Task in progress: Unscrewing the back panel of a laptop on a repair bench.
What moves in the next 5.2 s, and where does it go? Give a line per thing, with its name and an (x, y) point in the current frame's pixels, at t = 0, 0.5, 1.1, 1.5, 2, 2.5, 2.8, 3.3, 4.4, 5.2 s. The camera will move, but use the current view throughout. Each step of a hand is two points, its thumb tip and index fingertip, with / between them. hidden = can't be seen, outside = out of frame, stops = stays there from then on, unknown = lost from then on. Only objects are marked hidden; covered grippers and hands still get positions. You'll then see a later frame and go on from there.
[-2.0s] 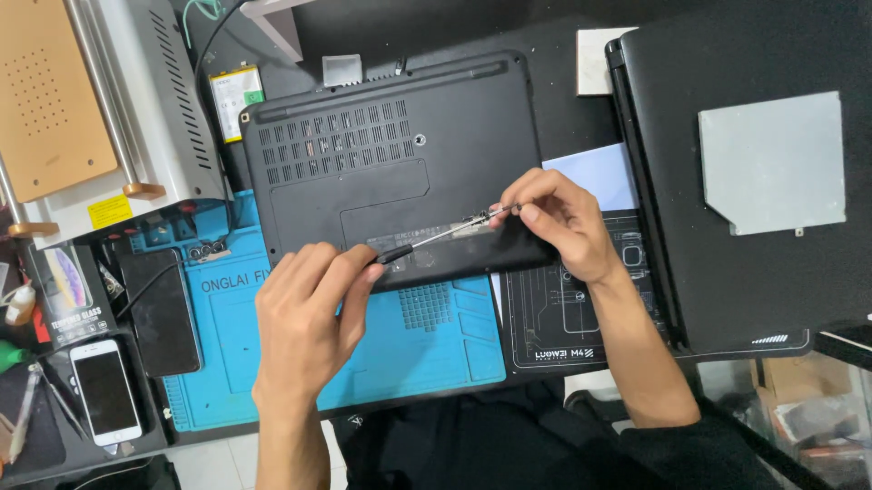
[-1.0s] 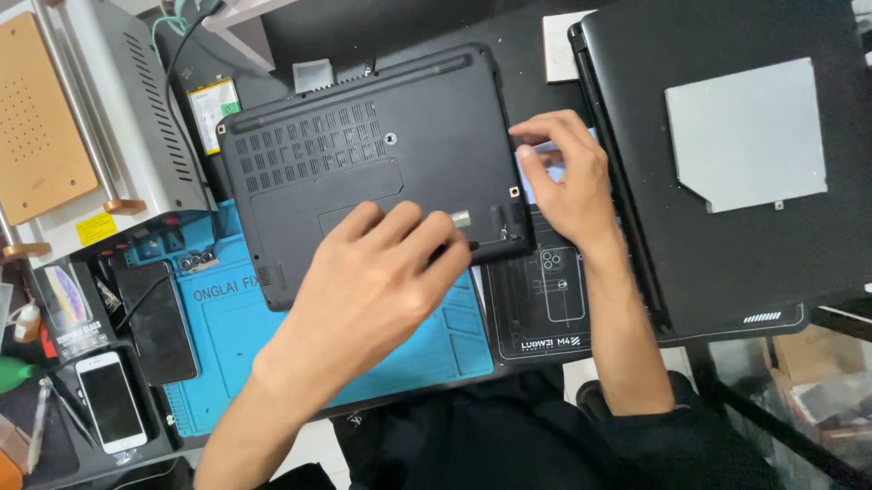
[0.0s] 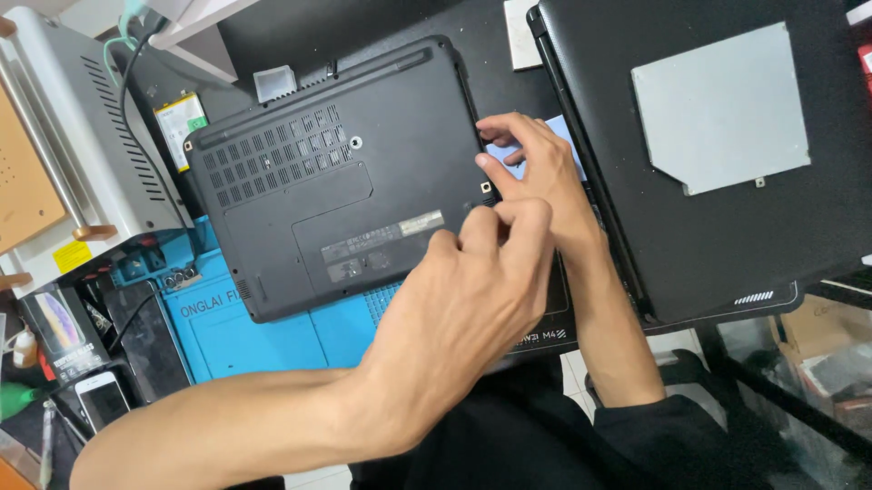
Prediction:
left hand: (497, 275)/(492, 259) (513, 278)/(503, 265) (499, 273)/(491, 256) (497, 275)/(490, 255) (498, 275)/(487, 265) (512, 277)/(492, 272) (512, 282)/(495, 273) (493, 292)/(471, 292) (338, 248)/(323, 239) (338, 250)/(321, 241)
right hand: (481, 157)/(484, 123) (480, 158)/(483, 126) (480, 159)/(482, 126) (481, 158)/(483, 124) (482, 159)/(484, 126) (481, 158)/(485, 125) (481, 158)/(484, 125) (485, 156)/(485, 124) (463, 227)/(461, 209) (465, 225)/(465, 212)

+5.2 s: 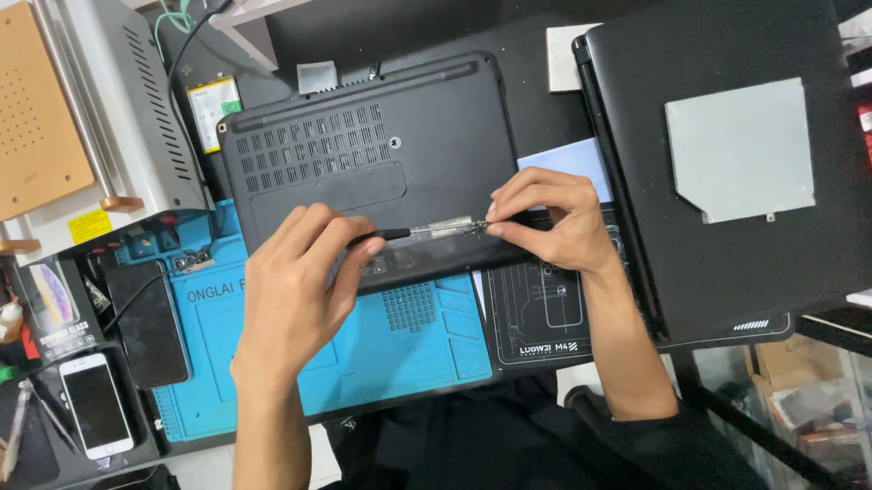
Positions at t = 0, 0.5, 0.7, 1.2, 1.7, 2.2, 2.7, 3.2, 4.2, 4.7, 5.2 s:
black-handled screwdriver with screws clinging to its tip: (402, 233) (400, 232) (389, 229) (393, 222) (445, 189) (468, 168) (410, 183) (425, 207) (416, 205) (408, 198) (414, 189)
left hand: (380, 242)/(366, 232) (377, 242)/(363, 232) (362, 239)/(348, 233) (366, 232)/(352, 225) (434, 198)/(414, 194) (454, 178)/(426, 179) (376, 180)/(355, 186) (399, 203)/(374, 211) (387, 203)/(366, 211) (374, 196)/(355, 206) (386, 193)/(365, 195)
right hand: (491, 231)/(495, 218) (493, 226)/(496, 213) (496, 219)/(497, 206) (502, 209)/(502, 196) (542, 156)/(530, 142) (542, 155)/(524, 151) (520, 183)/(524, 171) (501, 200)/(505, 187) (502, 202)/(506, 187) (525, 171)/(524, 168) (520, 172)/(520, 166)

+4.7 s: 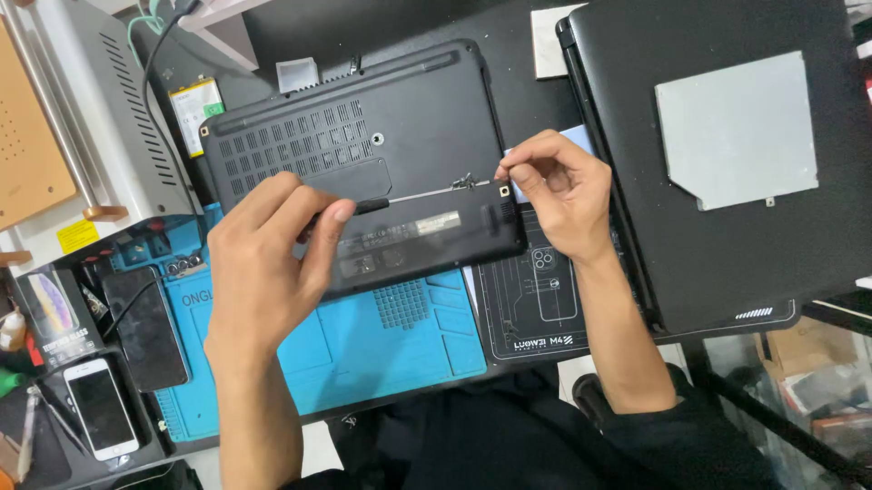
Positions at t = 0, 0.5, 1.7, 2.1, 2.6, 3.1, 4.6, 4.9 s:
black-handled screwdriver with screws clinging to its tip: (386, 203) (390, 193) hidden hidden hidden hidden hidden (433, 169)
left hand: (351, 202)/(331, 213) (361, 199)/(339, 202) (483, 207)/(487, 199) (511, 196)/(520, 158) (511, 210)/(509, 184) (507, 212)/(511, 182) (486, 204)/(490, 182) (408, 169)/(381, 172)
right hand: (511, 168)/(510, 165) (506, 169)/(506, 163) (548, 137)/(527, 127) (553, 140)/(535, 131) (530, 156)/(531, 133) (529, 156)/(530, 130) (550, 143)/(533, 133) (539, 149)/(516, 142)

